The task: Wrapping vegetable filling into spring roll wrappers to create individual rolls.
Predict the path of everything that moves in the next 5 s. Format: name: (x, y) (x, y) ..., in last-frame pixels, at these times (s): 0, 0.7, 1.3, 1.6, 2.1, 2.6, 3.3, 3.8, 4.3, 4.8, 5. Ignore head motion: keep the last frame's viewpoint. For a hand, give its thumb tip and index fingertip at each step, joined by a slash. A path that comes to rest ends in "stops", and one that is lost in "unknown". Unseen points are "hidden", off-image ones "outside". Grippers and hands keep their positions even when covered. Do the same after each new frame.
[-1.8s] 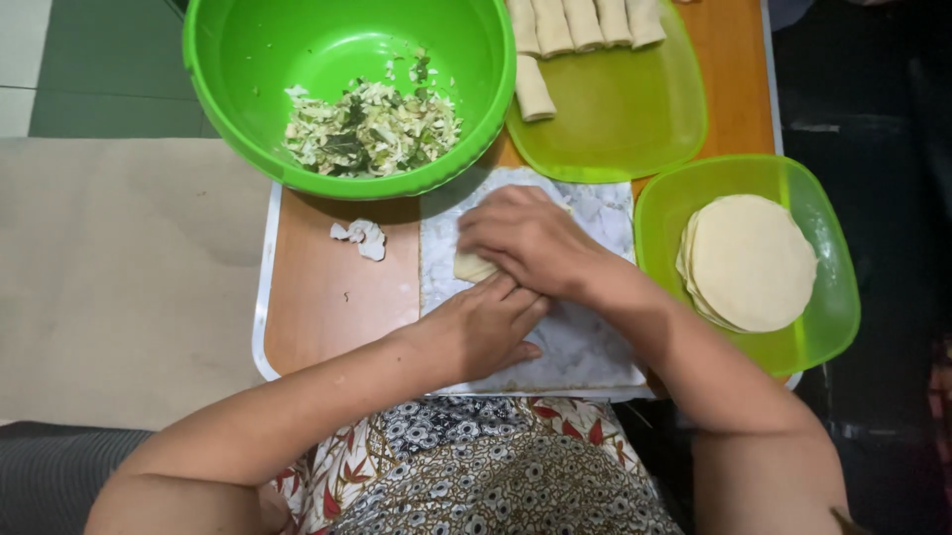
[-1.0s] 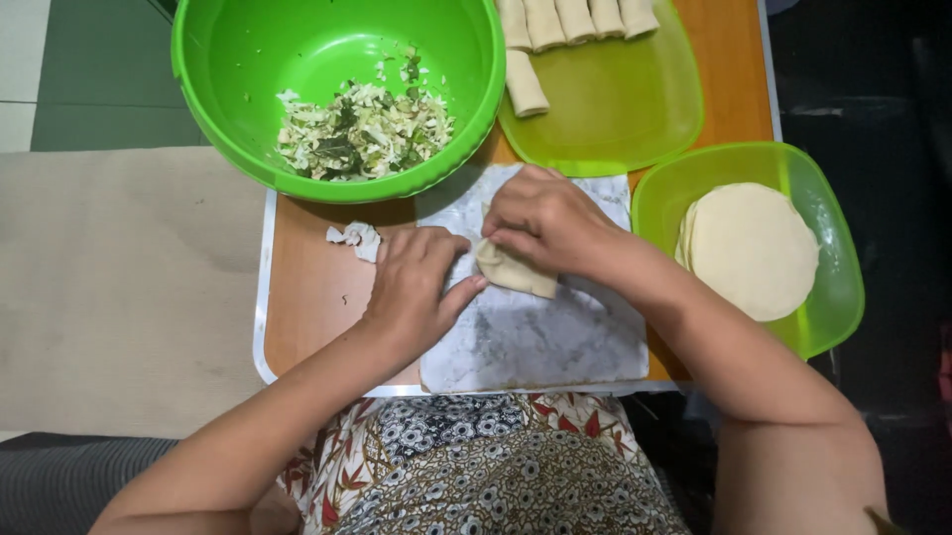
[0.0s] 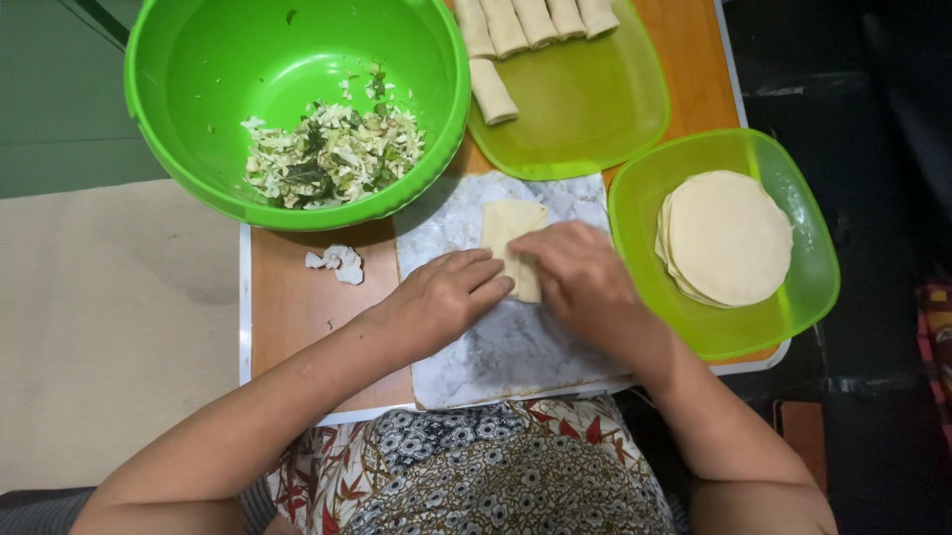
filled pale spring roll wrapper: (513, 251) (515, 252) (515, 244) (517, 243) (516, 241) (511, 274) (500, 278) (505, 267) (498, 254) (504, 249) (504, 242)
left hand: (481, 301)/(502, 280) (479, 305)/(506, 278) (494, 253)/(504, 239) (494, 245)/(505, 228) (493, 286)/(504, 251) (474, 296)/(493, 272) (477, 269)/(481, 256) (480, 285)/(489, 252) (473, 280)/(483, 244) (491, 271)/(494, 232) (491, 264)/(492, 233)
right hand: (537, 267)/(517, 248) (525, 319)/(523, 273) (535, 255)/(535, 243) (539, 254)/(536, 236) (536, 278)/(530, 255) (528, 310)/(525, 286) (516, 267)/(515, 259) (526, 283)/(521, 263) (513, 282)/(506, 225) (514, 281)/(512, 225) (509, 263)/(506, 222)

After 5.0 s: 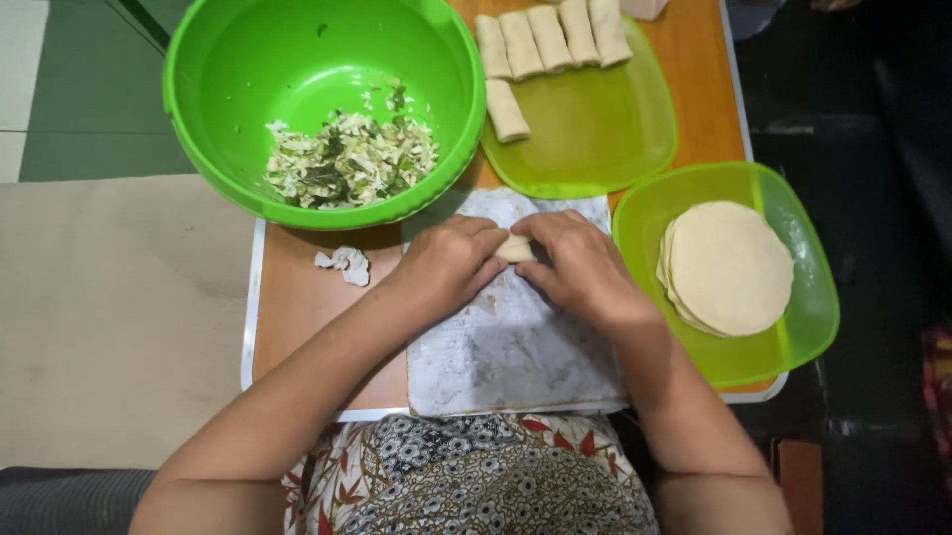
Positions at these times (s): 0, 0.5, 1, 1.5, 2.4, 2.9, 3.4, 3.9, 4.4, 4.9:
left hand: (501, 268)/(503, 239) (500, 269)/(503, 249) (490, 269)/(502, 253) (496, 263)/(502, 239) (494, 264)/(486, 249) (493, 265)/(488, 243) (492, 265)/(486, 251) (493, 260)/(492, 237) (487, 271)/(492, 240) (488, 252)/(488, 224)
right hand: (518, 268)/(517, 229) (520, 266)/(522, 249) (517, 257)/(521, 242) (515, 261)/(509, 234) (509, 261)/(506, 233) (510, 261)/(504, 245) (511, 263)/(509, 253) (511, 254)/(509, 235) (513, 252)/(510, 235) (503, 253)/(504, 234)

